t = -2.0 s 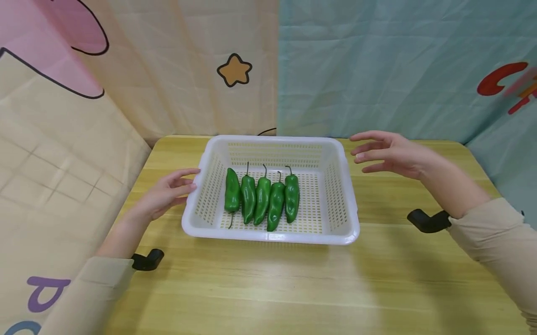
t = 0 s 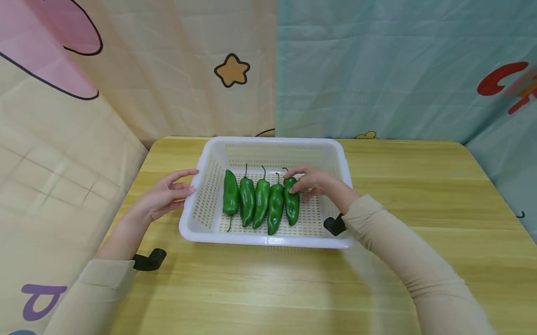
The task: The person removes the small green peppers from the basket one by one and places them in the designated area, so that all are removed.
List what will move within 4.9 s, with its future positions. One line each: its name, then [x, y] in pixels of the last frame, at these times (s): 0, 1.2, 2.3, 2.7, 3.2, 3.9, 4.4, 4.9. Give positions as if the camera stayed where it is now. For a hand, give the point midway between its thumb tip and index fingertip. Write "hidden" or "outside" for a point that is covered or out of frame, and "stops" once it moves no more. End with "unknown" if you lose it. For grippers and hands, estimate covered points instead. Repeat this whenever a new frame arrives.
green pepper: [291, 199] [288, 197] [290, 180] [307, 169] [336, 164] [360, 172] stops
right hand: [286, 185] [279, 185] [285, 164] [302, 152] [331, 145] [357, 156] [363, 158] [359, 160]

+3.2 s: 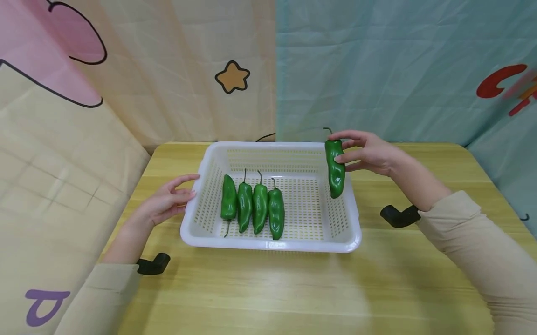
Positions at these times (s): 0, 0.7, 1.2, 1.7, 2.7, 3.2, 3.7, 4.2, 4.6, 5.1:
green pepper: [336, 167] [360, 176] [364, 177] [361, 177] [357, 170] [353, 165] stops
right hand: [331, 149] [357, 159] [362, 161] [359, 163] [353, 156] [350, 152] [350, 151] [359, 149] [358, 150] [349, 147]

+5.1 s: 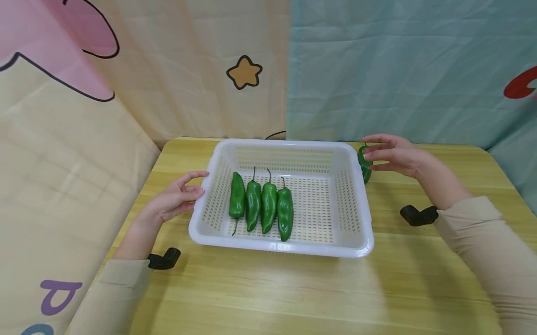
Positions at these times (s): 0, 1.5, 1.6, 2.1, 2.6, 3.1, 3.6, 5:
green pepper: [285, 213] [285, 213] [285, 213] [285, 213] [285, 214] [286, 213] [284, 212] [301, 187]
right hand: [363, 148] [288, 176] [286, 181] [282, 198] [278, 202] [276, 202] [275, 199] [295, 171]

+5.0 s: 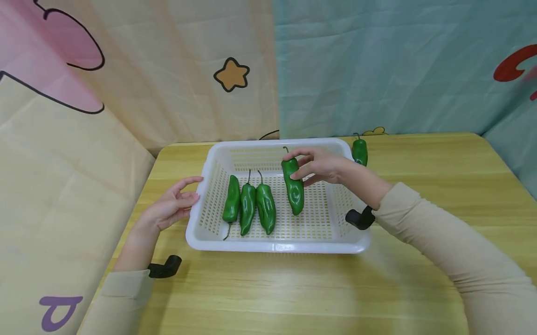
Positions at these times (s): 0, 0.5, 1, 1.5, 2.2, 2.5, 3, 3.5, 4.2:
green pepper: [294, 185] [309, 174] [332, 167] [344, 165] [358, 163] [365, 164] [374, 163] [378, 164] [384, 163]
right hand: [287, 169] [303, 157] [326, 148] [338, 147] [353, 145] [361, 146] [370, 145] [376, 146] [382, 146]

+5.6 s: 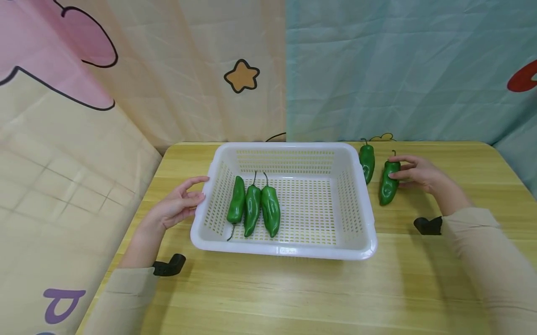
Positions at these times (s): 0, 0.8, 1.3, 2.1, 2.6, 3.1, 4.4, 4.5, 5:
green pepper: [389, 182] [385, 174] [385, 170] stops
right hand: [386, 168] [381, 158] [385, 155] [388, 153] [390, 155] [386, 163] [338, 169] [332, 170] [311, 175]

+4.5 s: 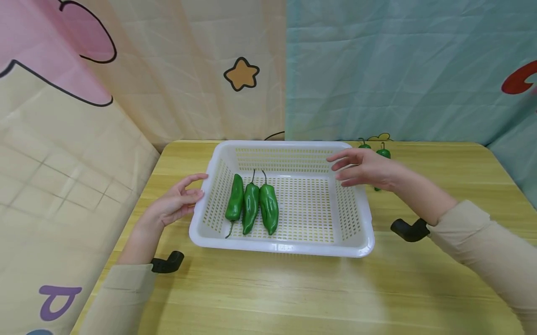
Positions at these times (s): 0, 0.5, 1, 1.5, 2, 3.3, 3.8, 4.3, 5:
green pepper: [268, 208] [268, 208] [268, 208] [268, 208] [268, 208] [268, 207] [270, 205] [271, 203] [275, 195]
right hand: [331, 169] [309, 174] [300, 172] [280, 180] [269, 193] [264, 200] [266, 198] [268, 196] [273, 185]

